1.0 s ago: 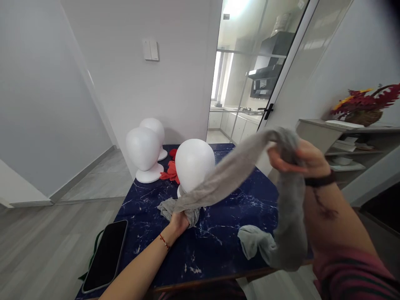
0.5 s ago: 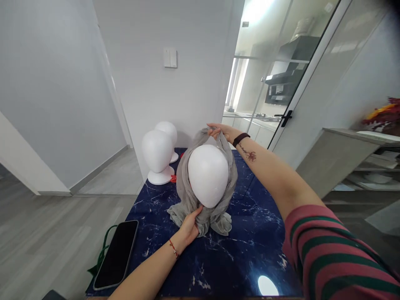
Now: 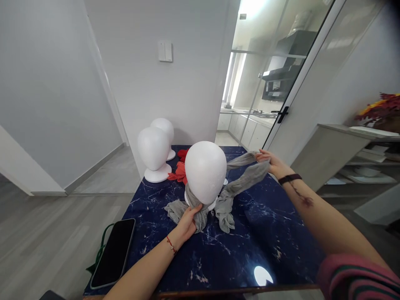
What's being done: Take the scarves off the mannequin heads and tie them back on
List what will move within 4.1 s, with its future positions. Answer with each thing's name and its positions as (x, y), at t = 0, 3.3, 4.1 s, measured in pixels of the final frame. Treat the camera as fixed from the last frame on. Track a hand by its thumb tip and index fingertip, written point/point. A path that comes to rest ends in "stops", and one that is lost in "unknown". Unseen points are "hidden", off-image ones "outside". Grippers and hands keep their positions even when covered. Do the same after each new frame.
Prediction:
grey scarf: (230, 190) (226, 238) (240, 218)
left hand: (203, 206)/(203, 201) (193, 199)/(201, 199) (195, 199)/(202, 197)
right hand: (258, 152)/(259, 153) (279, 193)/(283, 208) (272, 202)/(263, 207)

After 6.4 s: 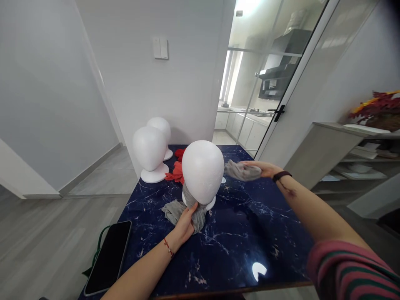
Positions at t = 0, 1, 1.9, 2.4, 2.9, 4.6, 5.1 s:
grey scarf: (199, 217) (206, 226) (208, 238) (206, 235) (205, 233) (208, 214) (207, 216)
left hand: (199, 203)/(201, 200) (182, 209)/(182, 206) (205, 235)/(221, 237) (244, 296)/(241, 290) (209, 249)/(190, 218) (202, 224)/(199, 220) (201, 215)/(197, 209)
right hand: (243, 165)/(239, 165) (198, 222)/(204, 227) (201, 221)/(202, 223) (206, 211)/(199, 227) (207, 231)/(203, 228) unknown

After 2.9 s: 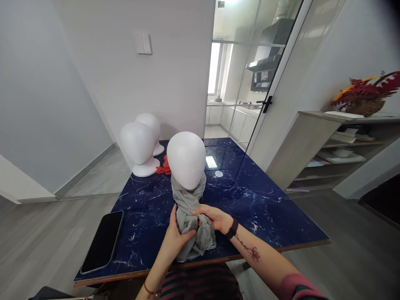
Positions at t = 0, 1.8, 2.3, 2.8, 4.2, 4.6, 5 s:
grey scarf: (189, 215) (193, 199) (193, 201) (192, 200) (185, 203) (182, 205) (183, 198)
left hand: (192, 228)/(177, 204) (188, 208)/(185, 205) (188, 201)/(183, 196) (188, 203)/(184, 200) (184, 209)/(182, 208) (166, 215)/(166, 212) (159, 207)/(157, 205)

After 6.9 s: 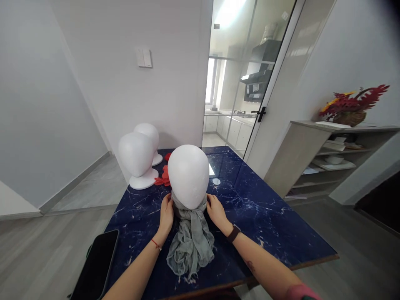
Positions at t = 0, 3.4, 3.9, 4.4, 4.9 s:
grey scarf: (191, 232) (224, 158) stops
white foam mannequin head: (188, 176) (227, 136) stops
coral red scarf: (163, 178) (163, 178) (163, 178) (174, 173) (202, 185)
left hand: (171, 199)/(173, 194) (184, 204)/(184, 204) (184, 206)/(186, 205) (181, 206)/(183, 205) (152, 179)/(132, 179)

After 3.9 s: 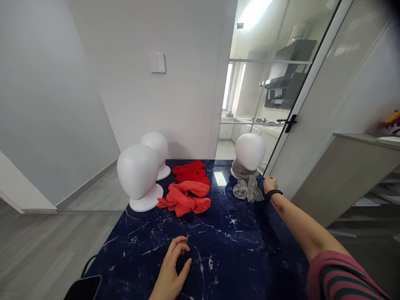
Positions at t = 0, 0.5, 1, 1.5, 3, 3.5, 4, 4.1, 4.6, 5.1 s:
white foam mannequin head: (138, 173) (138, 173) (137, 173) (137, 173) (185, 217) stops
coral red scarf: (186, 197) (181, 199) (217, 220) (220, 223) (243, 224) (249, 252) outside outside outside (217, 292)
left hand: (190, 257)/(192, 253) (184, 257)/(187, 256) (153, 203)/(130, 201) (152, 194)/(138, 190) (197, 242)/(174, 225) outside/(207, 286) outside/(221, 291) outside/(209, 298) outside outside
right hand: (266, 172)/(269, 170) (181, 212)/(186, 191) (220, 243)/(221, 234) (224, 248)/(224, 239) (264, 220)/(257, 217) unknown

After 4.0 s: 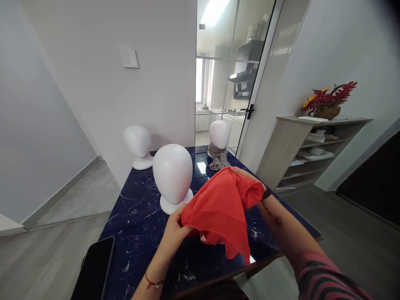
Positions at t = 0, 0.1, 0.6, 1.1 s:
coral red scarf: (220, 208) (209, 212) (208, 194) (199, 218)
left hand: (200, 221)/(199, 205) (190, 225)/(192, 206) (154, 247)/(165, 230) (156, 236)/(153, 241)

